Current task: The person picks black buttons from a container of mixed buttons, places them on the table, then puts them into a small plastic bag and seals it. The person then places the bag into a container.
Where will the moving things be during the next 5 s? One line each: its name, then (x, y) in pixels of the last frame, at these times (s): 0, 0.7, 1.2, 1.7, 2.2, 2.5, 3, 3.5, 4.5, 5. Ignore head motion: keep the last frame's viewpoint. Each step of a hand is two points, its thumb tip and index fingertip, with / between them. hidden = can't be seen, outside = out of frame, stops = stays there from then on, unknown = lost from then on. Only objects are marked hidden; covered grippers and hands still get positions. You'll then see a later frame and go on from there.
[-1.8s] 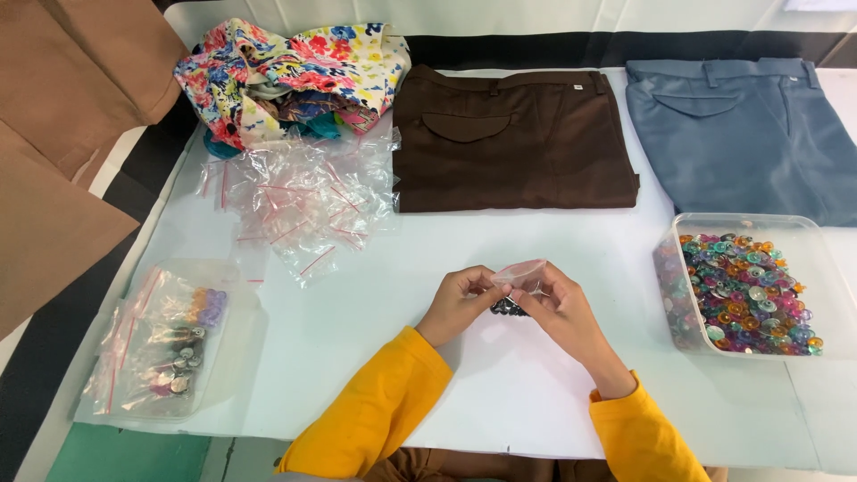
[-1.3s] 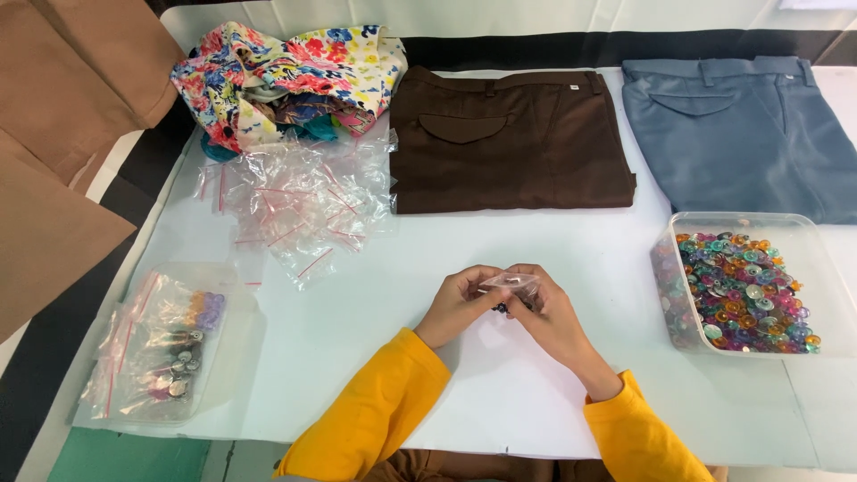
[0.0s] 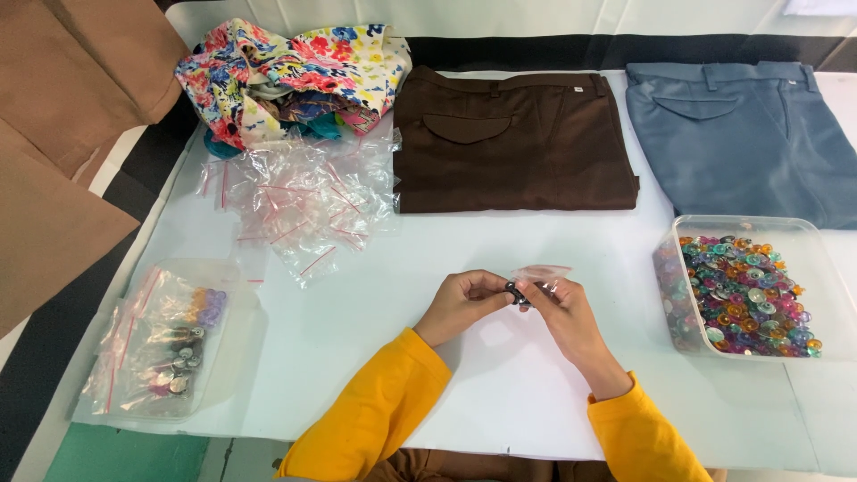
small clear zip bag of black buttons: (530, 285) (521, 279) (528, 289) (524, 274) (517, 279) (515, 277) (499, 283) (498, 285) (519, 264) (516, 264)
left hand: (512, 299)/(513, 290) (498, 278)/(499, 289) (504, 281)/(504, 291) (515, 298)/(515, 289) (505, 285)/(501, 286) (508, 281)/(502, 285) (499, 291)/(500, 287) (498, 287)/(498, 284) (514, 301)/(514, 273) (508, 299)/(507, 278)
right hand: (516, 282)/(511, 293) (510, 281)/(502, 281) (519, 292)/(530, 268) (528, 283)/(535, 259) (514, 289)/(512, 281) (526, 279)/(519, 281) (516, 288)/(506, 287) (511, 291)/(506, 285) (537, 275)/(530, 271) (521, 289)/(515, 282)

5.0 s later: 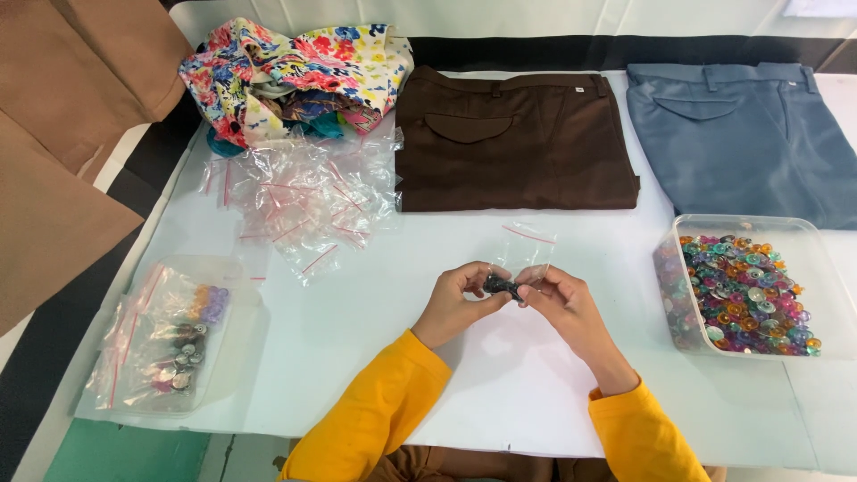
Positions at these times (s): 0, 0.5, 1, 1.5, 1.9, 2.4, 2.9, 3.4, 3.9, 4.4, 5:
small clear zip bag of black buttons: (516, 264) (521, 270) (516, 295) (504, 300) (511, 301) (508, 299) (506, 305) (506, 315) (506, 303) (510, 300) (511, 313)
left hand: (507, 299)/(506, 278) (516, 304)/(516, 278) (509, 308)/(517, 295) (495, 282)/(492, 282) (489, 279)/(491, 279) (498, 284)/(498, 275) (508, 291)/(507, 283) (507, 294)/(505, 293) (497, 277)/(495, 287) (501, 282)/(499, 290) (507, 288)/(508, 289)
right hand: (520, 289)/(514, 282) (524, 278)/(519, 282) (527, 279)/(518, 282) (530, 275)/(524, 278) (535, 274)/(529, 281) (530, 275)/(526, 280) (517, 284)/(515, 289) (508, 291)/(506, 292) (532, 281)/(520, 279) (526, 282)/(521, 277) (512, 292)/(509, 289)

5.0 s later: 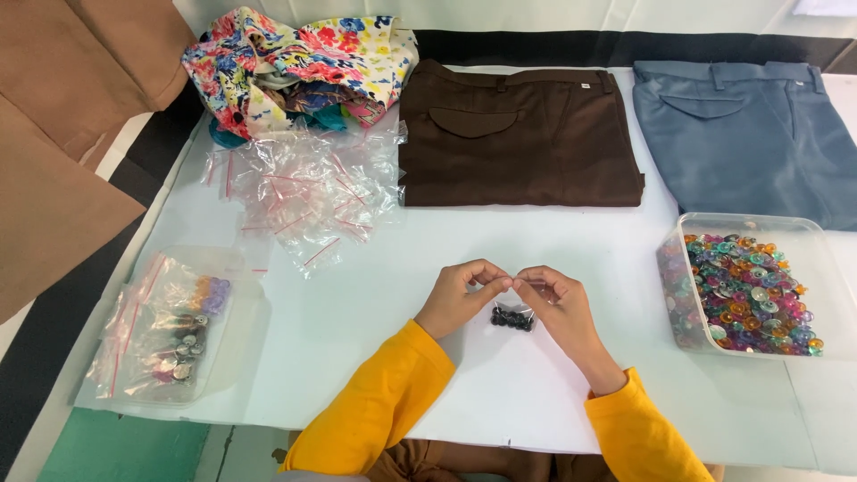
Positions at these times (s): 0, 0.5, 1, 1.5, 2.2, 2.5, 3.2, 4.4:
small clear zip bag of black buttons: (512, 305) (510, 293) (506, 277) (519, 274) (518, 273) (513, 276) (490, 289) (146, 352)
left hand: (508, 281)/(509, 282) (499, 270)/(498, 278) (489, 258)/(485, 275) (503, 279)/(507, 277) (497, 282)/(498, 272) (493, 287)/(492, 277) (486, 307)/(487, 296) (130, 364)/(128, 356)
right hand: (513, 284)/(510, 281) (530, 271)/(520, 274) (506, 295)/(500, 272) (522, 279)/(511, 277) (527, 278)/(514, 278) (525, 282)/(515, 278) (497, 302)/(489, 288) (174, 333)/(167, 325)

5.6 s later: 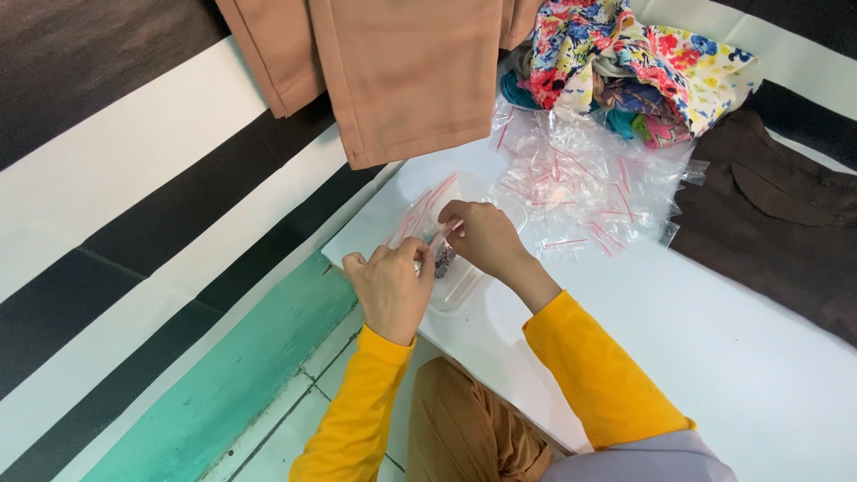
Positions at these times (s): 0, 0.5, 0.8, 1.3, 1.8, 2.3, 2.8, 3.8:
small clear zip bag of black buttons: (441, 252) (440, 252) (440, 251) (439, 250) (438, 245) (421, 263) stops
left hand: (425, 252)/(421, 253) (424, 246)/(419, 241) (420, 242)/(418, 239) (418, 242)/(417, 238) (420, 231)/(415, 230) (403, 258)/(402, 255) (399, 268)/(399, 261) (404, 259)/(394, 258)
right hand: (452, 238)/(445, 223) (453, 229)/(444, 213) (455, 227)/(446, 208) (454, 232)/(443, 211) (443, 226)/(431, 215) (428, 245)/(421, 235) (435, 239)/(422, 217) (440, 250)/(432, 234)

